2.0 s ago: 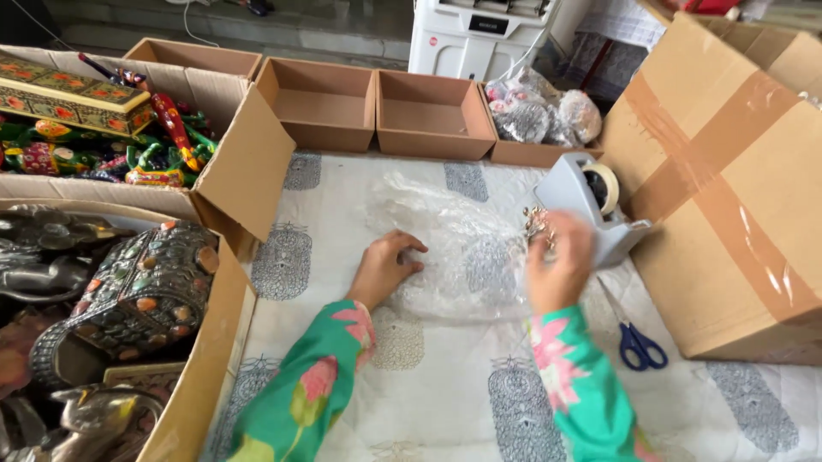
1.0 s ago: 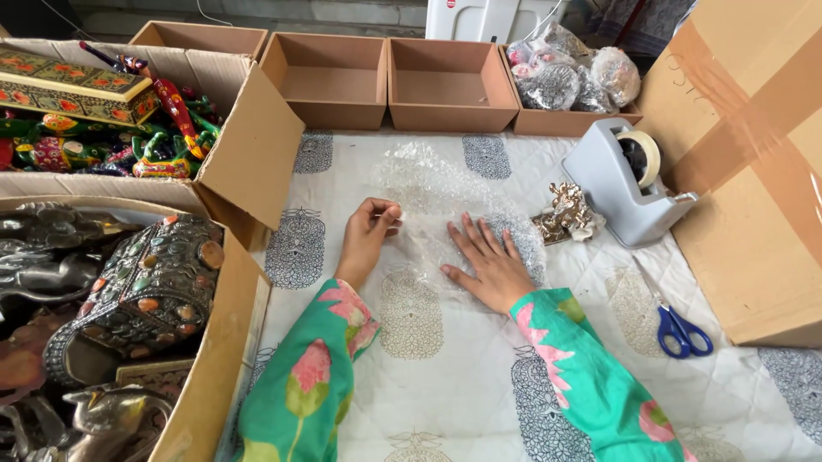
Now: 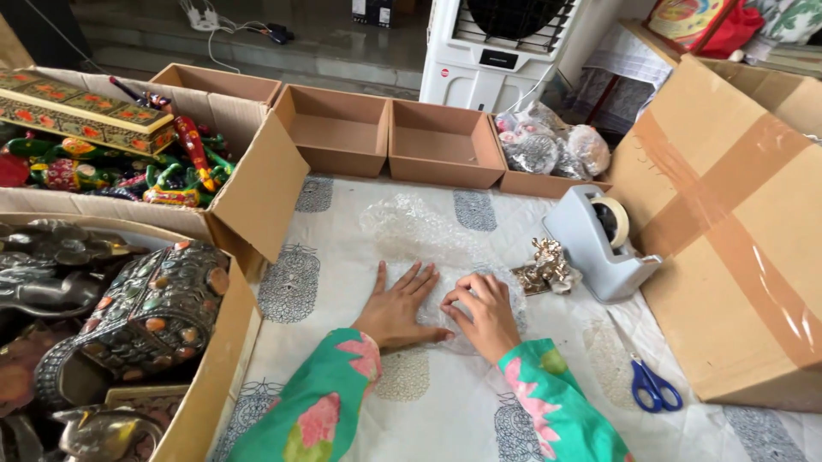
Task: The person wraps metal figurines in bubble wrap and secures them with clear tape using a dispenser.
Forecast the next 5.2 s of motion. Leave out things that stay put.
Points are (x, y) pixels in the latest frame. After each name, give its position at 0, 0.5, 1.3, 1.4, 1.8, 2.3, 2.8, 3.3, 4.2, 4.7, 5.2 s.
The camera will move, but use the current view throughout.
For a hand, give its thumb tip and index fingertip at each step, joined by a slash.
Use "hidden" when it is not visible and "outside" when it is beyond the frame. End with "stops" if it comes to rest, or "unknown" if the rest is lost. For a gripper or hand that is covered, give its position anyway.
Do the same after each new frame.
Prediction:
clear bubble wrap sheet: (430, 263) (430, 258) (424, 265) (424, 268) (424, 279) (419, 257) (419, 257) (421, 258) (428, 260) (426, 255) (435, 250)
left hand: (449, 341)/(433, 273) (421, 287)/(412, 258) (439, 349)/(431, 334) (443, 356)/(438, 340) (438, 336)/(430, 337) (429, 338)/(448, 314) (443, 344)/(455, 305) (445, 345)/(452, 297) (394, 284)/(394, 272) (401, 288)/(401, 279) (370, 251)/(368, 253)
right hand: (444, 313)/(447, 306) (481, 382)/(483, 374) (472, 316)/(484, 313) (474, 310)/(486, 309) (478, 311)/(491, 308) (466, 342)/(461, 316) (488, 326)/(481, 318) (471, 333)/(470, 327) (493, 338)/(493, 332) (451, 355)/(453, 350) (456, 356)/(456, 352)

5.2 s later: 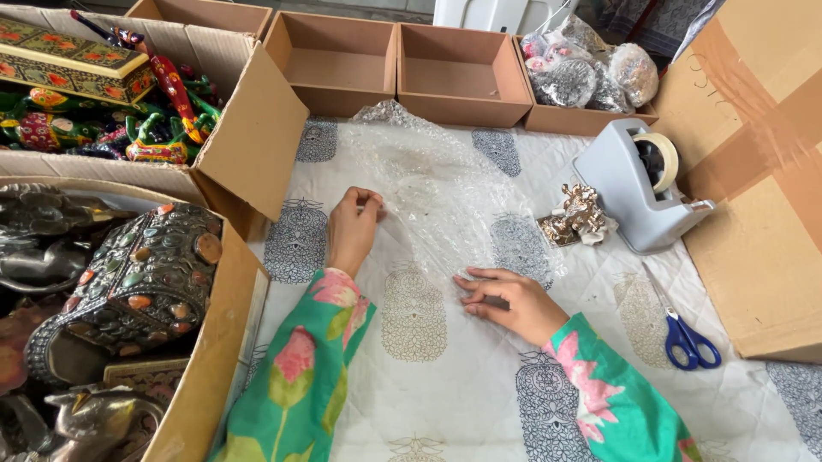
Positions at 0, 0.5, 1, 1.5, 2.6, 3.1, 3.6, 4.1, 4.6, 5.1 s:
clear bubble wrap sheet: (450, 195) (439, 197) (438, 195) (437, 192) (428, 195) (426, 194) (424, 199) (430, 196) (425, 203) (445, 209)
left hand: (377, 199)/(375, 201) (380, 206)/(379, 206) (405, 233)/(394, 228) (390, 223)/(377, 216) (382, 225)/(376, 219) (355, 185)/(357, 178) (384, 213)/(392, 201) (365, 202)/(360, 197) (419, 252)/(421, 244) (408, 206)/(412, 197)
right hand: (473, 311)/(474, 306) (425, 264)/(426, 246) (425, 270)/(427, 251) (427, 267)/(423, 242) (419, 272)/(414, 247) (419, 269)/(425, 251) (422, 263)/(425, 252) (471, 223)/(464, 224) (476, 217)/(474, 225) (472, 211)/(479, 233)

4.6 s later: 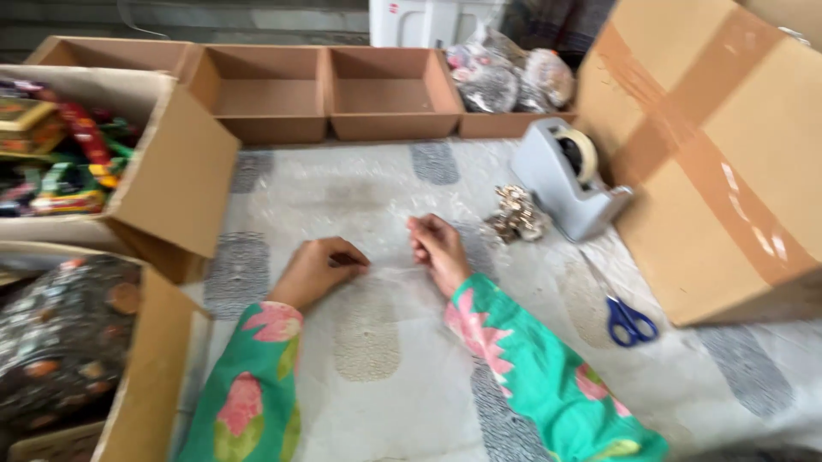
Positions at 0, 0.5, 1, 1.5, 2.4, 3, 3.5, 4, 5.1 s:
clear bubble wrap sheet: (360, 216) (376, 220) (378, 217) (372, 213) (360, 207) (366, 215) (360, 217) stops
left hand: (359, 265)/(361, 257) (337, 221)/(340, 212) (331, 230)/(321, 216) (310, 226)/(292, 225) (298, 224)/(273, 223) (316, 229)/(308, 222) (323, 247)/(314, 237) (328, 218)/(323, 208) (325, 245)/(306, 247)
right hand: (412, 223)/(412, 231) (406, 218)/(416, 238) (398, 228)/(406, 243) (384, 241)/(388, 241) (372, 279)/(336, 261) (373, 271)/(345, 246) (385, 265)/(361, 239) (409, 221)/(408, 230) (390, 279)/(356, 267)

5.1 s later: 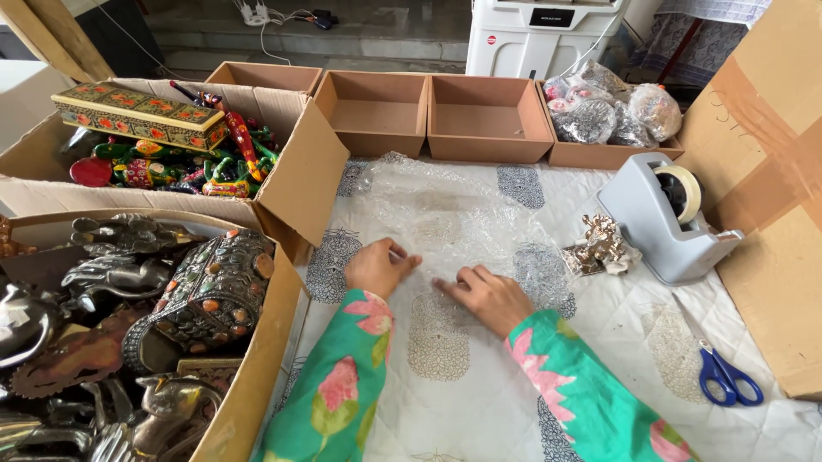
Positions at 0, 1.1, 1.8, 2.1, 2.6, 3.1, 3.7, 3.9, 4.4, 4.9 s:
clear bubble wrap sheet: (450, 228) (445, 239) (444, 243) (448, 243) (447, 243) (445, 242) (448, 248) (454, 247) (454, 253) (466, 255)
small scrap of clear tape: hidden hidden hidden (465, 271) (465, 259) (467, 259) (463, 283) (467, 262) (453, 270) (461, 289)
left hand: (414, 253)/(398, 253) (465, 263)/(456, 263) (457, 267)/(453, 261) (454, 260)/(450, 268) (454, 251)/(451, 256) (469, 267)/(461, 255) (470, 285)/(469, 272) (465, 267)/(465, 261) (468, 277)/(467, 272) (469, 290)/(471, 280)
right hand: (471, 293)/(440, 277) (468, 278)/(466, 268) (478, 265)/(477, 258) (474, 273)/(470, 265) (479, 267)/(479, 247) (476, 274)/(476, 270) (486, 271)/(479, 275) (485, 271)/(477, 274) (484, 268)/(477, 273) (490, 263)/(485, 266)

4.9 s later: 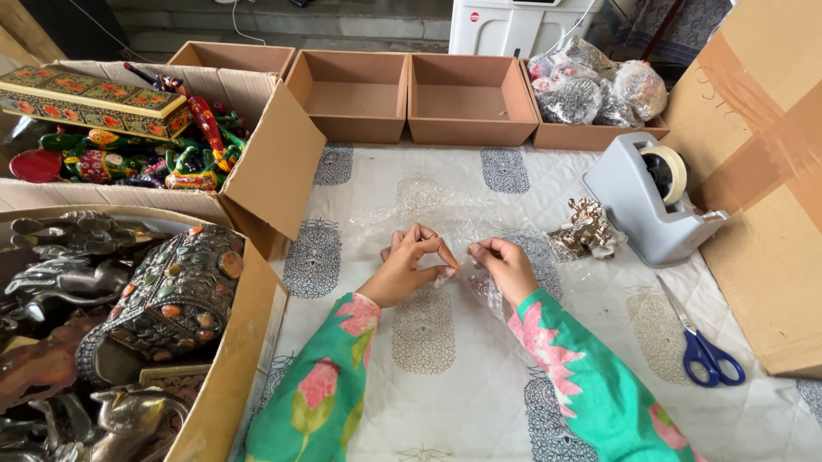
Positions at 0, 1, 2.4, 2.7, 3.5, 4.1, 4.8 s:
clear bubble wrap sheet: (450, 241) (445, 242) (455, 240) (493, 231) (434, 259) stops
small scrap of clear tape: (444, 276) (450, 272) (456, 280) (444, 302) (460, 231) (451, 251) (467, 245)
left hand: (453, 277)/(455, 267) (448, 275)/(459, 265) (448, 286)/(459, 280) (448, 303)/(451, 299) (447, 236)/(455, 218) (447, 251)/(451, 242) (463, 255)/(465, 238)
right hand: (474, 249)/(469, 252) (470, 259)/(463, 263) (479, 241)/(483, 245) (527, 224)/(528, 227) (485, 235)/(476, 224) (476, 240)/(459, 241) (476, 249)/(471, 234)

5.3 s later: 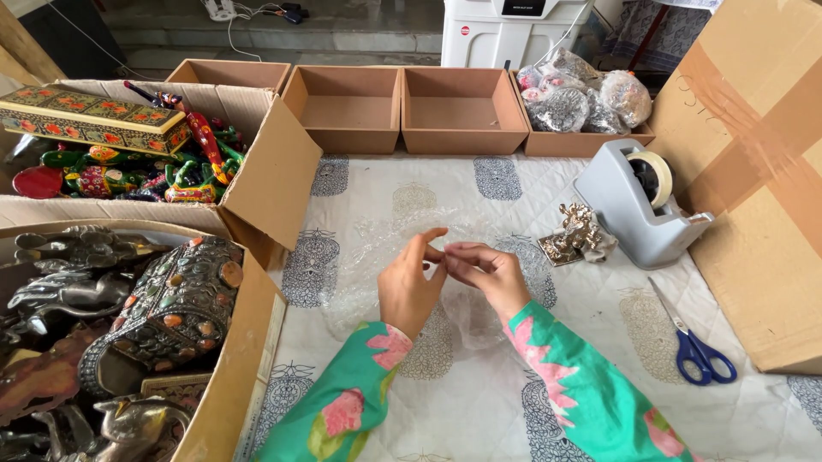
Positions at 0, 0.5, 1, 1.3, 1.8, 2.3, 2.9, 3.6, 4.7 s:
clear bubble wrap sheet: (430, 269) (437, 248) (429, 252) (414, 248) (452, 234) (455, 244) (461, 243) (447, 247) (450, 247)
small scrap of clear tape: (446, 253) (620, 215) hidden hidden hidden hidden hidden hidden hidden
left hand: (446, 259)/(439, 230) (449, 266)/(445, 245) (452, 308)/(459, 296) (450, 293)/(452, 286) (432, 283)/(421, 266) (444, 304)/(465, 295) (443, 296)/(441, 271) (433, 295)/(420, 288) (455, 332)/(450, 265)
right hand: (463, 257)/(453, 250) (623, 218)/(623, 210) (732, 335)/(721, 311) (483, 318)/(480, 273) (533, 276)/(522, 259) (483, 310)/(478, 272) (490, 321)/(474, 309) (484, 314)/(480, 303) (476, 276)/(482, 281)

